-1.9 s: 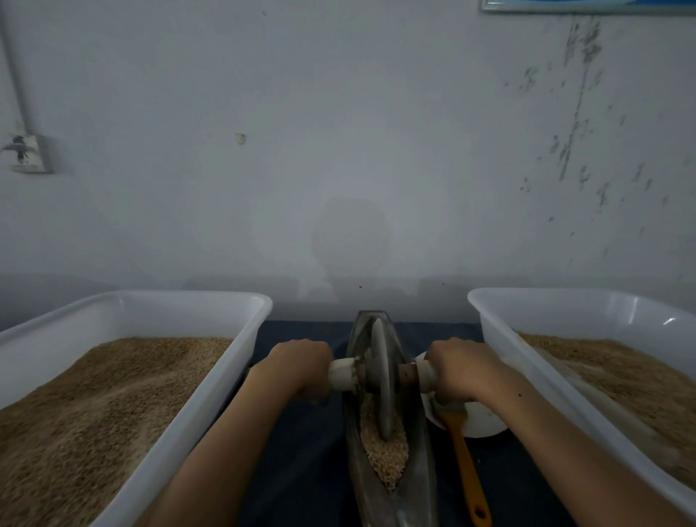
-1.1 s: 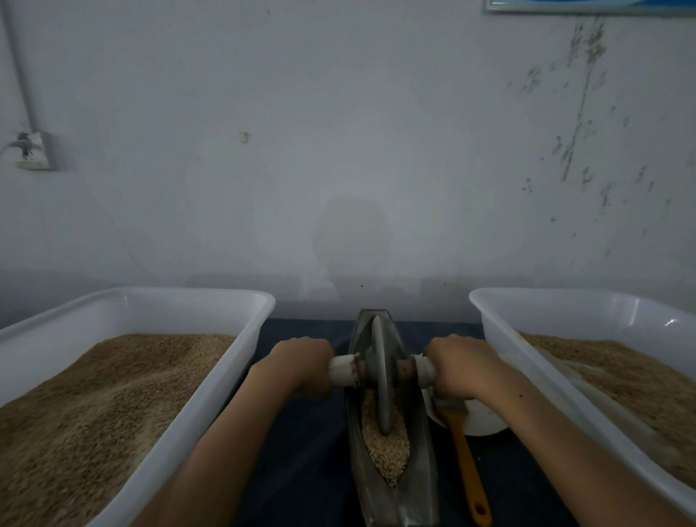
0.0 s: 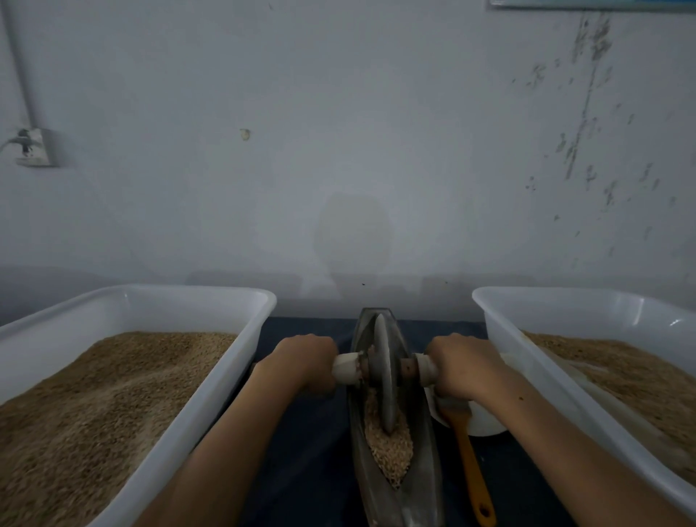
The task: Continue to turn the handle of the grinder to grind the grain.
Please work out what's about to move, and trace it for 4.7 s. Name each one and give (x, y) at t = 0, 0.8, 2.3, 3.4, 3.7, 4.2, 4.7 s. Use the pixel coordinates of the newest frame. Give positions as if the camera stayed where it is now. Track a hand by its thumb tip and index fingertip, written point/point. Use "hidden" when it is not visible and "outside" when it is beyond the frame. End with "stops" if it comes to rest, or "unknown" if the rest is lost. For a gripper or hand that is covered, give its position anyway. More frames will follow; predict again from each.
metal grinding wheel with white handles: (386, 368) (385, 372) (384, 364) (385, 369) (383, 352) (385, 369) (383, 358)
left hand: (329, 388)/(331, 363) (327, 396)/(328, 370) (330, 379)/(329, 354) (329, 389)/(328, 362) (331, 354)/(330, 343) (328, 392)/(328, 365) (330, 368)/(330, 348)
right hand: (437, 376)/(434, 370) (437, 385)/(434, 374) (433, 367)/(428, 361) (435, 376)/(434, 372) (425, 349)/(421, 347) (434, 378)/(433, 371) (433, 361)/(425, 355)

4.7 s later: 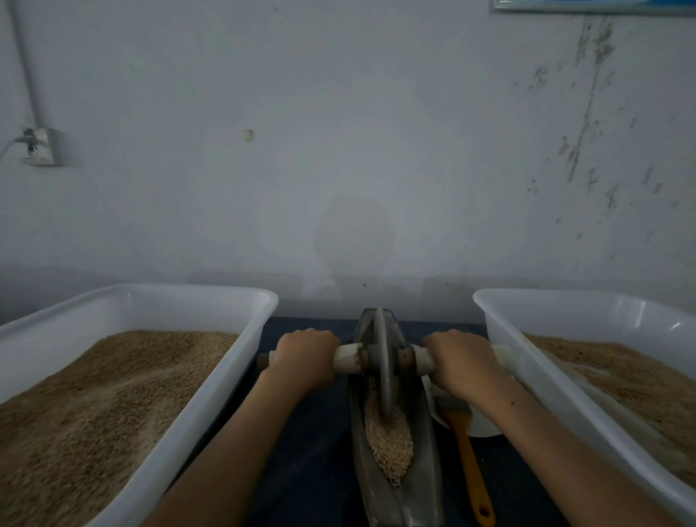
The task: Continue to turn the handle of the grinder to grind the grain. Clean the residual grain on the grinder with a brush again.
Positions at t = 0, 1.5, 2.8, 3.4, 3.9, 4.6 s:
metal grinding wheel with white handles: (384, 359) (383, 352) (383, 364) (385, 363) (380, 358) (377, 312)
orange-handled brush: (467, 452) (467, 452) (467, 452) (467, 452) (465, 447) (476, 404)
left hand: (331, 368)/(331, 349) (330, 359)/(332, 344) (334, 379)/(335, 361) (337, 373)/(336, 363) (334, 377)/(330, 371) (341, 339)/(331, 343)
right hand: (433, 362)/(426, 356) (427, 349)/(422, 349) (427, 371)/(428, 368) (430, 371)/(406, 318) (451, 408)/(440, 397) (462, 417)/(443, 390)

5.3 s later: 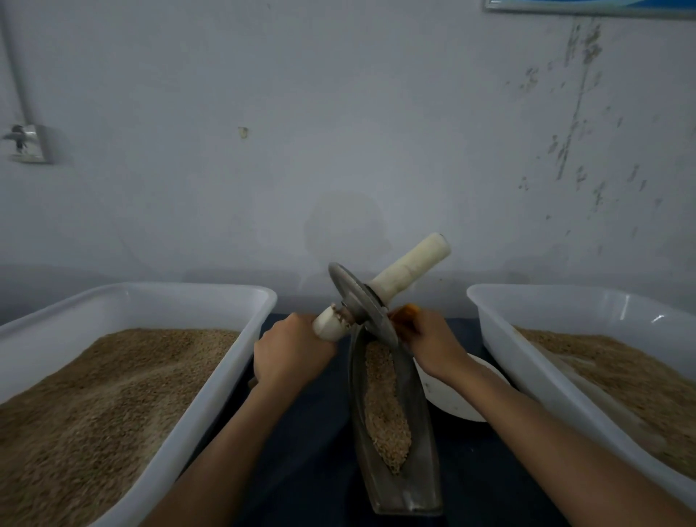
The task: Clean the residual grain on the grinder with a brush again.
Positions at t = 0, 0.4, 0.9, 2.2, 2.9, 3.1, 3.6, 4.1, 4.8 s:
metal grinding wheel with white handles: (363, 302) (365, 302) (361, 303) (362, 303) (362, 304) (360, 303) (361, 306) (359, 308) (365, 325)
orange-handled brush: (402, 319) (402, 332) (401, 324) (408, 357) (410, 373) (419, 353) (427, 352) (457, 324) (460, 350)
left hand: (331, 336)/(325, 333) (330, 338)/(324, 336) (326, 337)/(322, 337) (330, 346)/(323, 343) (328, 346)/(322, 346) (328, 343)/(320, 342) (328, 344)/(321, 340) (326, 344)/(320, 341) (330, 350)/(326, 358)
right hand: (386, 320)/(379, 327) (390, 323)/(399, 346) (386, 323)/(384, 336) (402, 331)/(398, 356) (400, 340)/(403, 370) (420, 321)/(415, 349) (431, 312)/(426, 344) (470, 289)/(462, 323) (446, 348)/(449, 356)

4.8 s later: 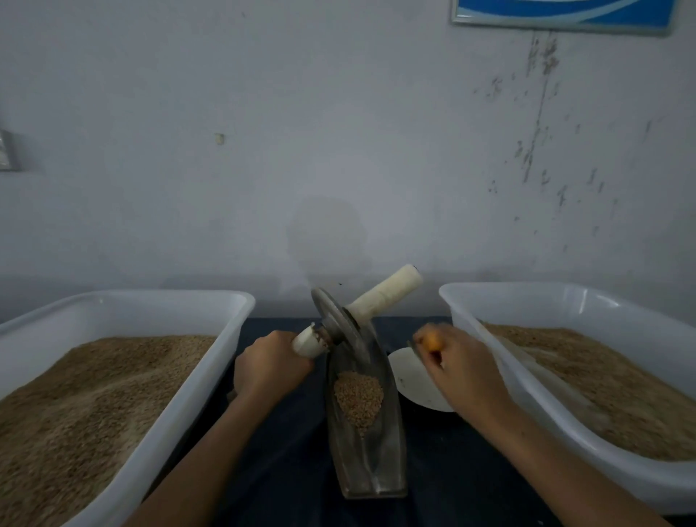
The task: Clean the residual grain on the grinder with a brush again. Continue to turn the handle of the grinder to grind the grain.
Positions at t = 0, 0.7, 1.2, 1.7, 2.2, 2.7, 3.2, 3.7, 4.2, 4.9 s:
metal grinding wheel with white handles: (340, 325) (348, 335) (356, 355) (360, 345) (360, 361) (359, 353) (358, 356) (360, 361) (359, 349) (358, 352)
orange-handled brush: (430, 346) (428, 409) stops
left hand: (307, 351)/(303, 358) (310, 351)/(304, 348) (313, 370)/(313, 360) (318, 355)/(318, 345) (312, 377)/(317, 361) (314, 367)/(315, 351) (311, 367)/(312, 353) (312, 380)/(316, 360) (318, 348)/(317, 336) (316, 356)/(316, 342)
right hand: (417, 344)/(419, 351) (427, 343)/(396, 303) (401, 354)/(380, 322) (403, 349)/(387, 323) (401, 361)/(391, 352) (391, 350)/(387, 341) (389, 359)/(385, 346) (401, 367)/(390, 352) (395, 348)/(390, 340) (397, 348)/(389, 340)

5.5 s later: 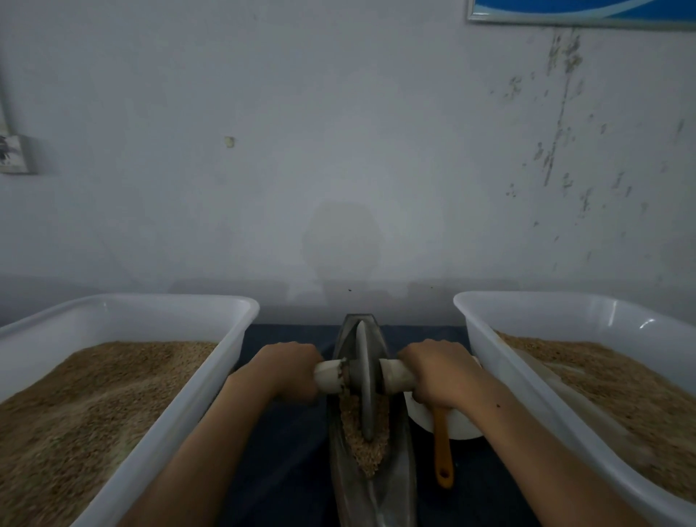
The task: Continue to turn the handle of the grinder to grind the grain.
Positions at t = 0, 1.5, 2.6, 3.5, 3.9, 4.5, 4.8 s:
left hand: (316, 394)/(321, 374) (315, 397)/(320, 374) (321, 368)/(319, 354) (322, 367)/(319, 353) (319, 393)/(318, 369) (319, 375)/(319, 357) (319, 394)/(321, 368)
right hand: (412, 377)/(400, 365) (415, 388)/(405, 374) (414, 370)/(402, 359) (400, 364)/(397, 352) (414, 378)/(401, 366) (411, 363)/(398, 356) (414, 380)/(397, 362)

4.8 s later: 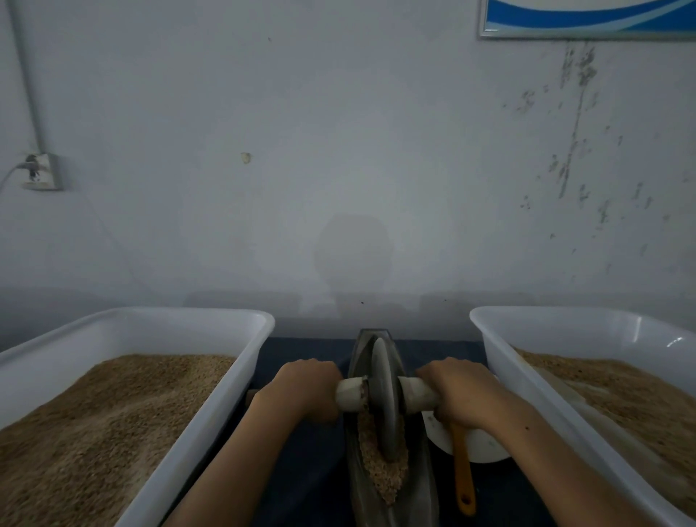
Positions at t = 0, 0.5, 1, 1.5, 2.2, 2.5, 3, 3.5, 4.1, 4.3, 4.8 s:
left hand: (335, 412)/(336, 385) (338, 387)/(336, 371) (332, 416)/(333, 388) (332, 401)/(332, 377) (335, 395)/(333, 375) (331, 421)/(331, 397) (335, 393)/(333, 374) (334, 407)/(331, 383) (332, 418)/(332, 392) (334, 415)/(332, 390) (334, 403)/(331, 380)
right hand: (431, 398)/(413, 380) (426, 379)/(413, 372) (433, 400)/(416, 380) (427, 387)/(413, 374) (427, 381)/(413, 374) (431, 402)/(413, 386) (427, 379)/(413, 372) (429, 391)/(413, 381) (431, 397)/(411, 382) (430, 394)/(407, 380) (432, 389)/(413, 377)

